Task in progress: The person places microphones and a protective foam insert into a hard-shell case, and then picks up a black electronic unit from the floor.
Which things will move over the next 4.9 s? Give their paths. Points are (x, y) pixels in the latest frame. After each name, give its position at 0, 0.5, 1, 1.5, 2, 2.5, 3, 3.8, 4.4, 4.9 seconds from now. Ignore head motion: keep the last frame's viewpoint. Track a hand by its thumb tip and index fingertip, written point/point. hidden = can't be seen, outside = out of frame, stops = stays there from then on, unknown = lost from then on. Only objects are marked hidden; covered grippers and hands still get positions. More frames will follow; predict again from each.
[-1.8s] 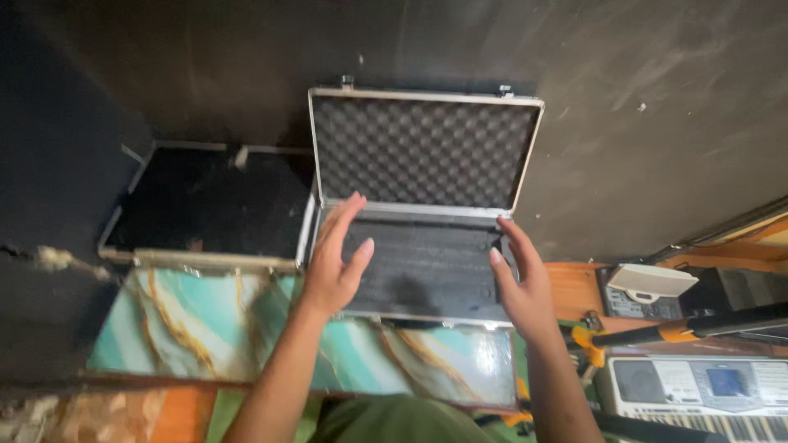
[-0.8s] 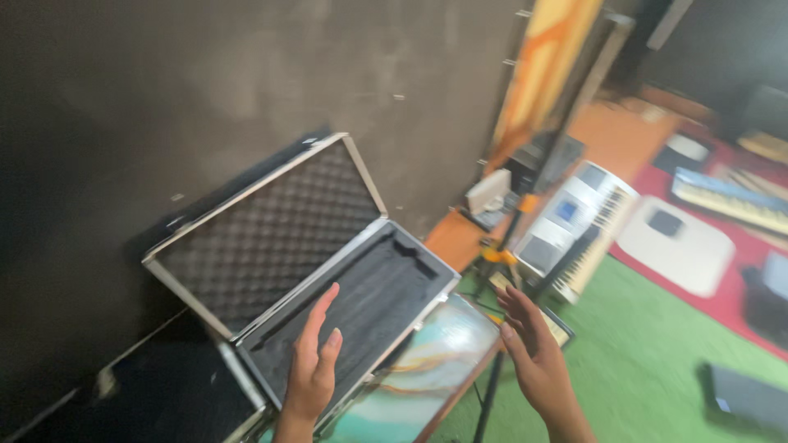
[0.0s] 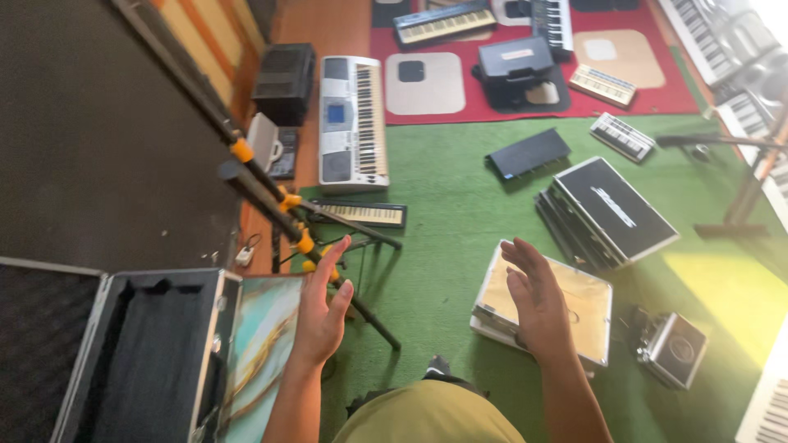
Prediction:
left hand: (349, 283)/(343, 243) (482, 256)/(475, 220) (474, 203)/(469, 176) (443, 135)/(445, 116) (417, 89)/(424, 76) (427, 72)/(432, 59) (465, 40)/(467, 32) outside (521, 9)/(513, 5) (510, 55)/(499, 57)
right hand: (512, 277)/(517, 241) (644, 284)/(650, 253) (620, 240)/(628, 216) (562, 188)/(577, 169) (541, 159)/(558, 145) (555, 137)/(570, 125) (566, 88)/(578, 77) (598, 43)/(607, 38) (609, 33)/(614, 27) (580, 53)/(580, 50)

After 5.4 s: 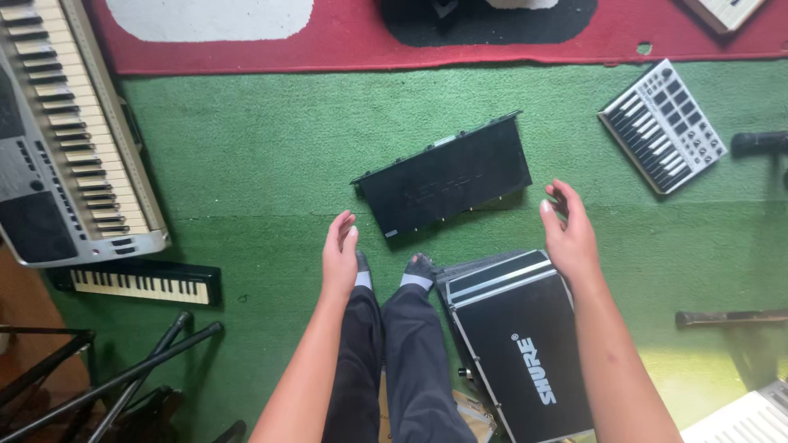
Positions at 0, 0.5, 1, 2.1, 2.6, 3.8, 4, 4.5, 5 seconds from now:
black rack-mount electronic unit: (445, 176) (445, 174) (445, 169) (464, 397) outside outside outside outside outside
left hand: (353, 231)/(348, 214) (378, 193)/(366, 191) (378, 191)/(371, 195) outside/(194, 417) unknown
right hand: (546, 206)/(557, 183) (516, 158)/(530, 151) (515, 148)/(523, 148) outside/(712, 369) unknown

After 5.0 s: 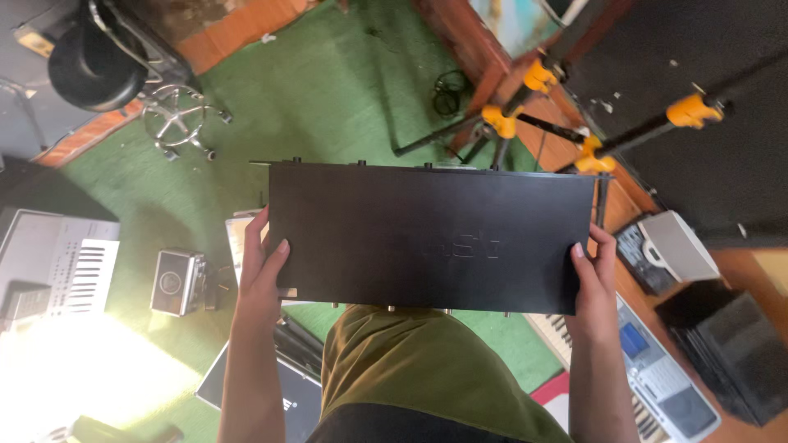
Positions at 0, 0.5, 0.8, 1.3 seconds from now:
black rack-mount electronic unit: (428, 237) (344, 166) (312, 115) (256, 13)
left hand: (287, 244)/(272, 205) (206, 195)/(189, 164) (172, 150)/(148, 114) (121, 52)/(98, 23)
right hand: (577, 246)/(583, 226) (494, 154)/(496, 135) (471, 97)/(469, 73) outside

